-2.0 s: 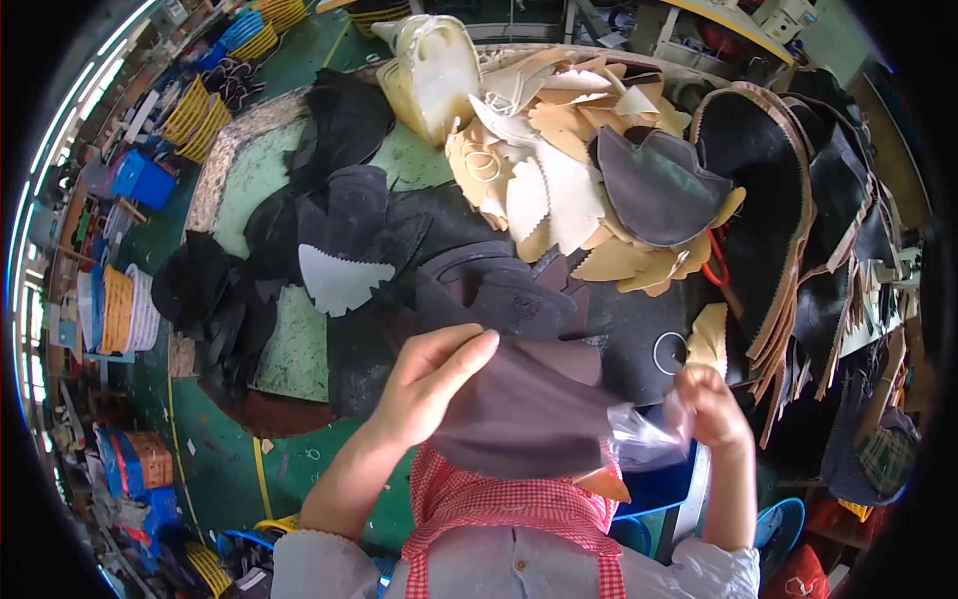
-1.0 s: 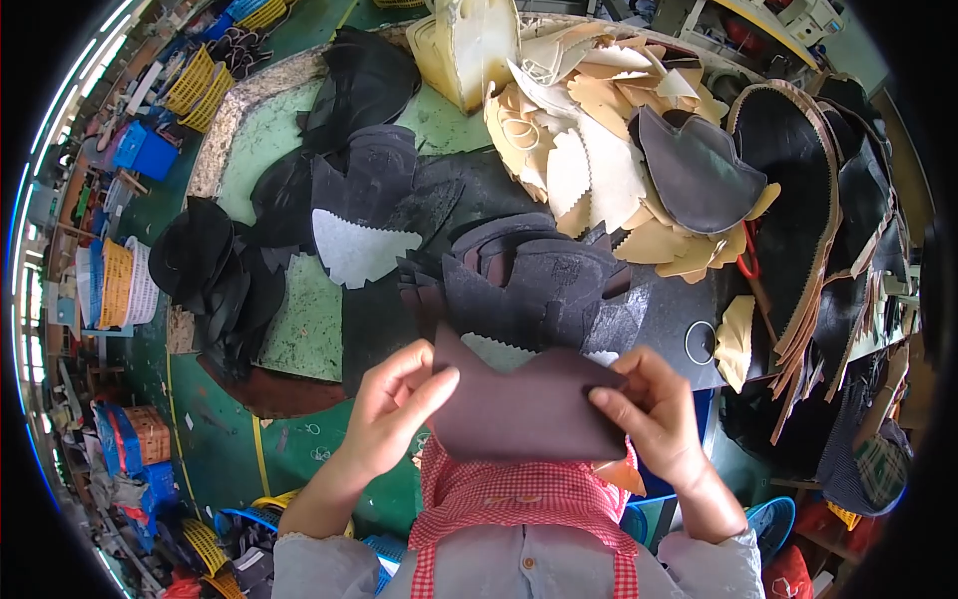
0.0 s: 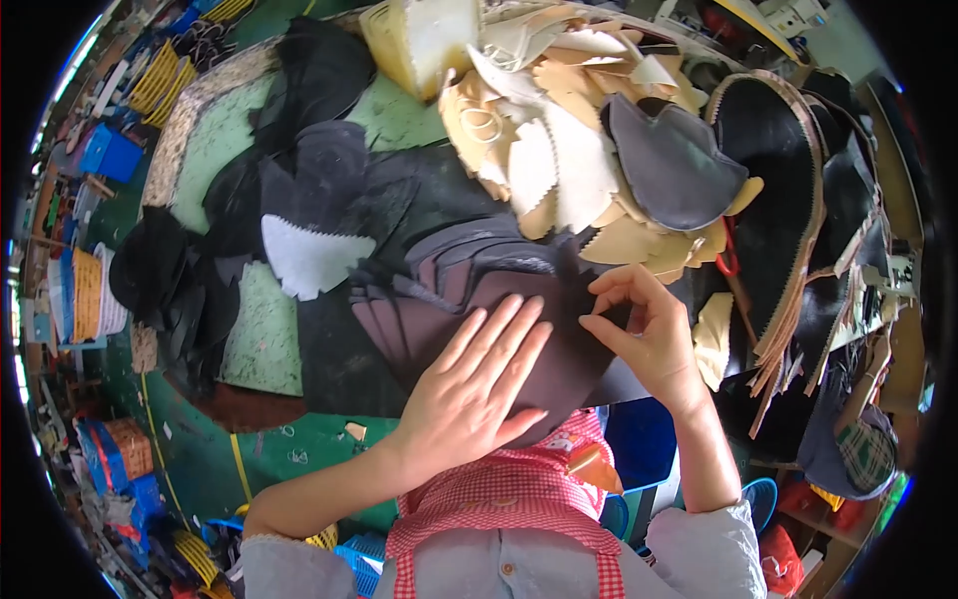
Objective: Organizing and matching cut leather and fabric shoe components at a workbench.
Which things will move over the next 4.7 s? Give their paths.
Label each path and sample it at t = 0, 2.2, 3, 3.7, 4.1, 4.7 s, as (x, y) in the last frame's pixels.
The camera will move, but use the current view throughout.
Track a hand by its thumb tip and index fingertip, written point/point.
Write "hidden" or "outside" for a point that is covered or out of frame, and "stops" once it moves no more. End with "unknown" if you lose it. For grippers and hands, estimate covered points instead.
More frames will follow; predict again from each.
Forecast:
brown fabric lining piece: (674, 165) (681, 152) (568, 282) (579, 346) (544, 350) (538, 401)
clear plastic backing film: hidden hidden hidden (626, 306) (636, 323) (638, 369)
left hand: (538, 414)/(542, 325) (598, 372)/(565, 366) (539, 361)/(549, 351) (533, 383)/(541, 355) (504, 288)/(508, 331) (569, 531)/(559, 490)
right hand: (590, 321)/(601, 294) (684, 206)/(678, 194) (580, 366)/(568, 346) (655, 275)/(638, 305) (696, 299)/(669, 308) (624, 309)/(535, 354)

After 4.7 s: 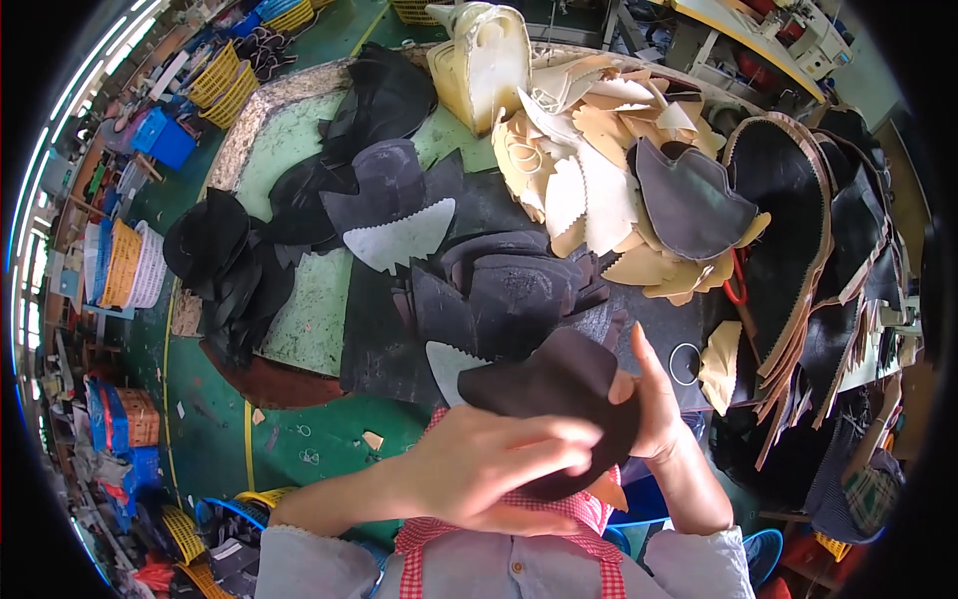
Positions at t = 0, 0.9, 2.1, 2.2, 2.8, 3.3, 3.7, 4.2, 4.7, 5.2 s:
brown fabric lining piece: (554, 397) (500, 355) (515, 353) (508, 351) (510, 349) (510, 349) hidden hidden hidden hidden
brown fabric lining piece: (690, 204) (690, 204) (690, 204) (690, 204) (694, 194) (689, 196) (620, 263) (588, 296) (594, 327) (557, 353)
black shoe upper with white toe patch: (395, 207) (395, 207) (395, 207) (395, 207) (395, 207) (347, 113) (516, 340) (505, 316) stops
clear plastic backing film: (651, 391) (648, 445) (648, 445) (648, 445) (648, 445) (648, 445) (648, 445) hidden hidden hidden
left hand: (569, 517)/(564, 473) (429, 325)/(418, 332) (497, 383)/(444, 280) (498, 383)/(446, 280) (383, 287)/(412, 213) (336, 242)/(358, 203) (522, 390)/(529, 383) (558, 372)/(553, 367) (564, 352)/(562, 351) (567, 362)/(560, 326)
right hand: (639, 325)/(556, 363) (556, 320)/(569, 313) (534, 401)/(551, 313) (525, 415)/(529, 331) (684, 253)/(684, 229) (695, 240)/(696, 229) (616, 321)/(620, 305) (590, 383)/(583, 351) (597, 357)/(587, 351) (604, 347)/(612, 361)

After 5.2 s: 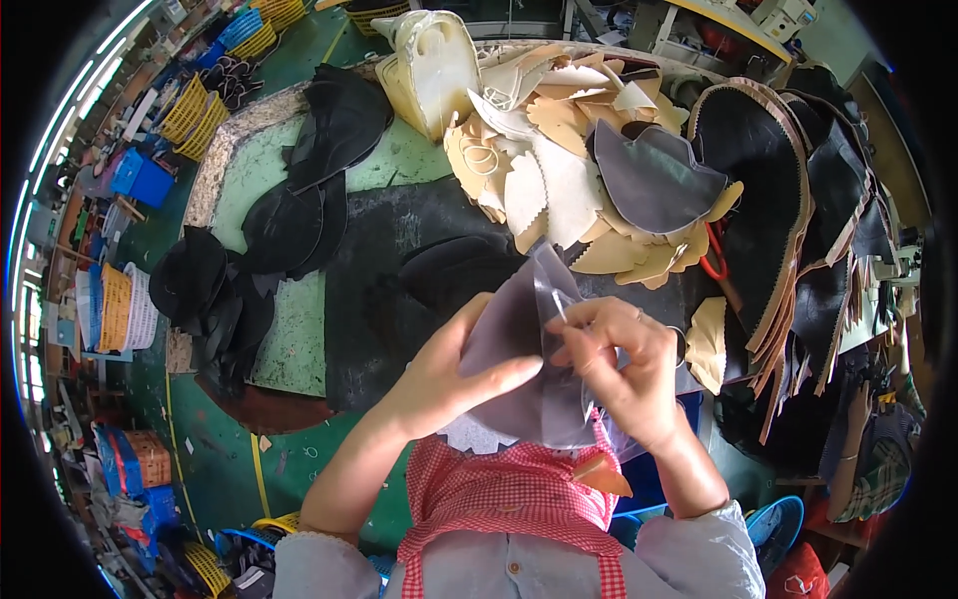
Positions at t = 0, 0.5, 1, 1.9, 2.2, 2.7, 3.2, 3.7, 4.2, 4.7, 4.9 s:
brown fabric lining piece: (524, 352) (517, 338) (531, 409) (480, 369) (489, 367) (509, 365) (483, 366) (495, 357) hidden hidden hidden
clear plastic backing film: (566, 344) (650, 334) hidden hidden hidden hidden hidden hidden hidden hidden hidden
stack of brown-lined shoe uppers: (467, 297) (467, 297) (467, 297) (467, 297) (467, 297) (467, 297) (467, 297) (467, 297) (463, 357) (233, 129) (233, 147)
left hand: (534, 360)/(527, 324) (451, 288)/(489, 291) (517, 520)/(531, 482) (410, 341)/(400, 347) (428, 339)/(414, 342) (528, 423)/(514, 334) (471, 391)/(405, 300) (401, 355)/(337, 300) (438, 354)/(380, 290) (205, 153)/(169, 143) (232, 148)/(190, 146)
right hand: (571, 340)/(583, 354) (687, 311)/(677, 322) (628, 333)/(538, 374) (541, 336)/(554, 323) (543, 332)/(556, 320) (585, 341)/(602, 313) (516, 386)/(530, 296) (576, 376)/(607, 311) (532, 337)/(525, 322) (391, 244)/(406, 175) (413, 287)/(401, 248)

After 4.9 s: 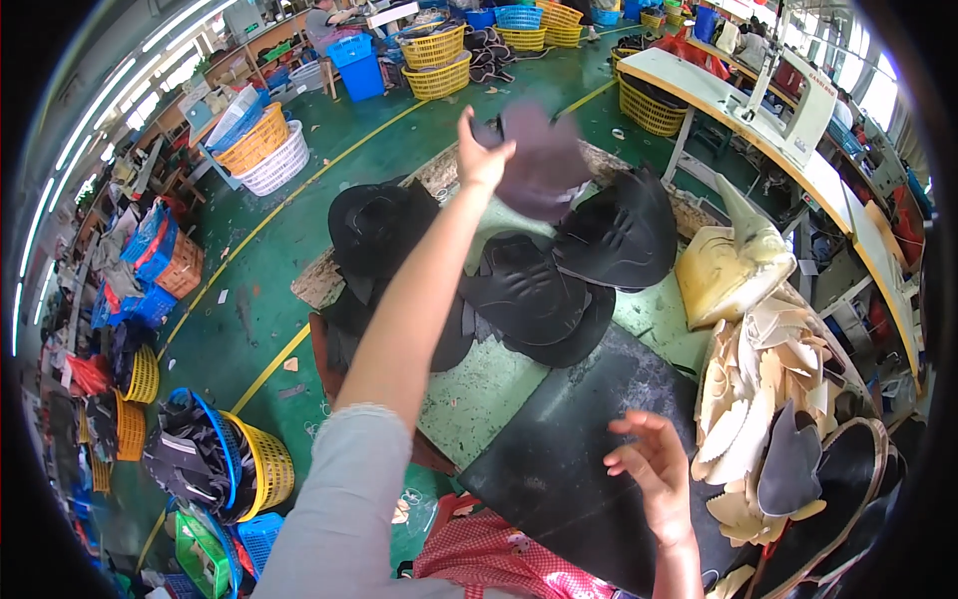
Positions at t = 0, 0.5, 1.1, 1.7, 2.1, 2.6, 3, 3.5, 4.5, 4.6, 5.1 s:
small stack of black leather uppers: (379, 228) (379, 228) (401, 168) (422, 203) (422, 218) stops
large stack of black leather uppers: (392, 322) (392, 322) (410, 308) (396, 391) (403, 397) (577, 344) (668, 361) (654, 356) stops
left hand: (526, 155)/(487, 113) (375, 192)/(354, 188) (365, 164)/(357, 156) (388, 199)/(365, 173) (345, 383)/(352, 389) (506, 361)/(506, 286) (640, 377)/(673, 317) (640, 392)/(648, 375) (616, 340)/(637, 332) (614, 355)/(639, 342) (600, 358)/(635, 348)
right hand: (629, 455)/(639, 414) (551, 464)/(549, 432) (429, 364)/(403, 319) (407, 448)/(374, 418) (410, 447)/(381, 418) (547, 471)/(522, 435) (614, 463)/(624, 434) (653, 454)/(647, 447) (643, 447)/(634, 435) (644, 447)/(634, 435) (647, 443)/(641, 420)

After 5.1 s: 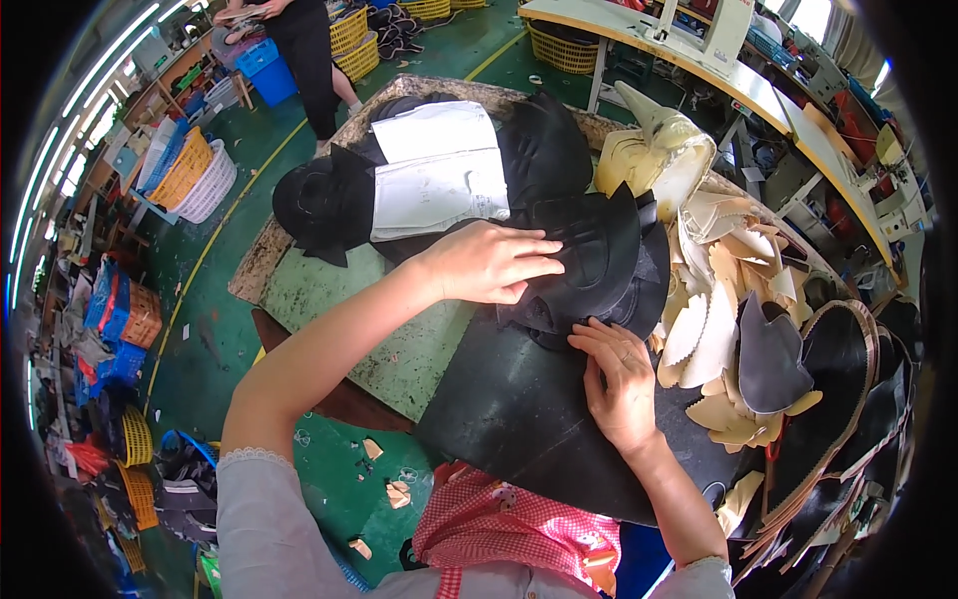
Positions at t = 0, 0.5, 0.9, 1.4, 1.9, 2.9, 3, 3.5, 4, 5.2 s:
single black embossed leather upper: (576, 255) (499, 96) (604, 355) (615, 351) (614, 360) (588, 449) stops
white paper sheets: (437, 171) (437, 171) (437, 171) (437, 171) (437, 171) (446, 171) (438, 174) (421, 247) (389, 371) (273, 372)
left hand: (523, 285)/(555, 265) (493, 152)/(496, 139) (494, 341)/(496, 346) (529, 360)/(537, 387) (545, 365)/(545, 396) (406, 196)/(391, 165) (398, 194)/(383, 169) (365, 264)/(338, 261) (320, 358)/(310, 343) (352, 418)/(354, 399)
right hand: (596, 362)/(581, 338) (580, 363)/(582, 315) (628, 377)/(633, 348) (647, 375)/(656, 342) (643, 375)/(650, 344) (657, 423)/(632, 414) (649, 424)/(622, 414) (584, 400)/(623, 316) (404, 442)/(413, 391) (334, 392)/(339, 386)

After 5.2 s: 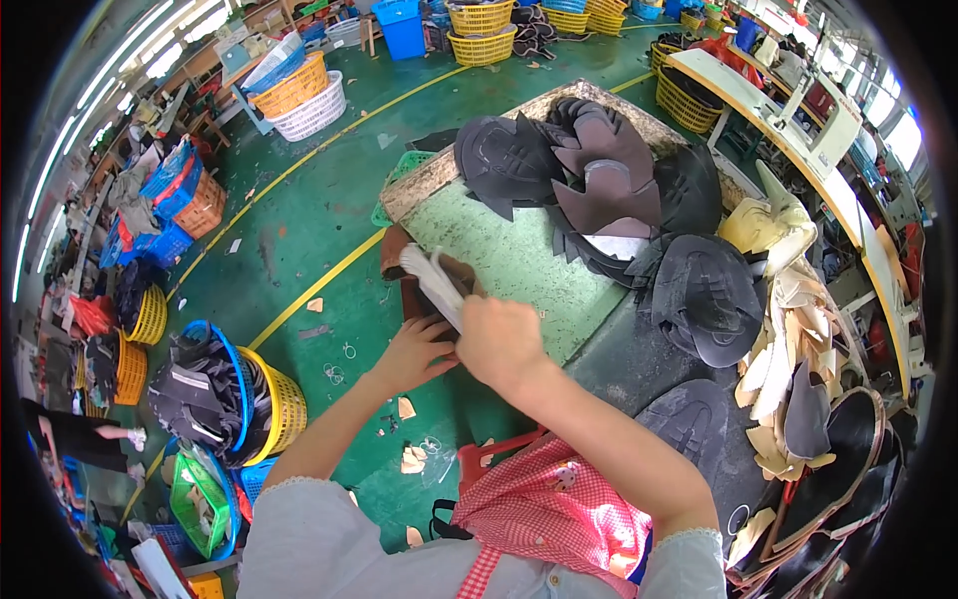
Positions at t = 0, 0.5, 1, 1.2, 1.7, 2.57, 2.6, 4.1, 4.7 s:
large stack of black leather uppers: (704, 299) (704, 299) (704, 299) (704, 299) (704, 299) (729, 300) (733, 301) (714, 294) (725, 297)
white paper sheets: (434, 285) (419, 307) hidden hidden hidden hidden hidden hidden hidden
small bunch of brown fabric pieces: (608, 198) (608, 198) (608, 198) (608, 198) (608, 198) (608, 198) (608, 198) (591, 142) (584, 136)
left hand: (447, 364)/(458, 346) (435, 378)/(439, 366) (586, 438)/(602, 424) (655, 492)/(696, 448) (610, 258)/(616, 219) (595, 285)/(624, 246) (599, 287)/(626, 248) (621, 175)/(636, 151) (591, 171)/(615, 138)
right hand: (470, 328)/(475, 324) (441, 342)/(449, 326) (637, 403)/(630, 391) (743, 407)/(741, 397) (754, 390)/(791, 358) (684, 332)/(701, 291) (682, 323)/(698, 283) (653, 313)/(660, 270) (649, 292)/(667, 249)

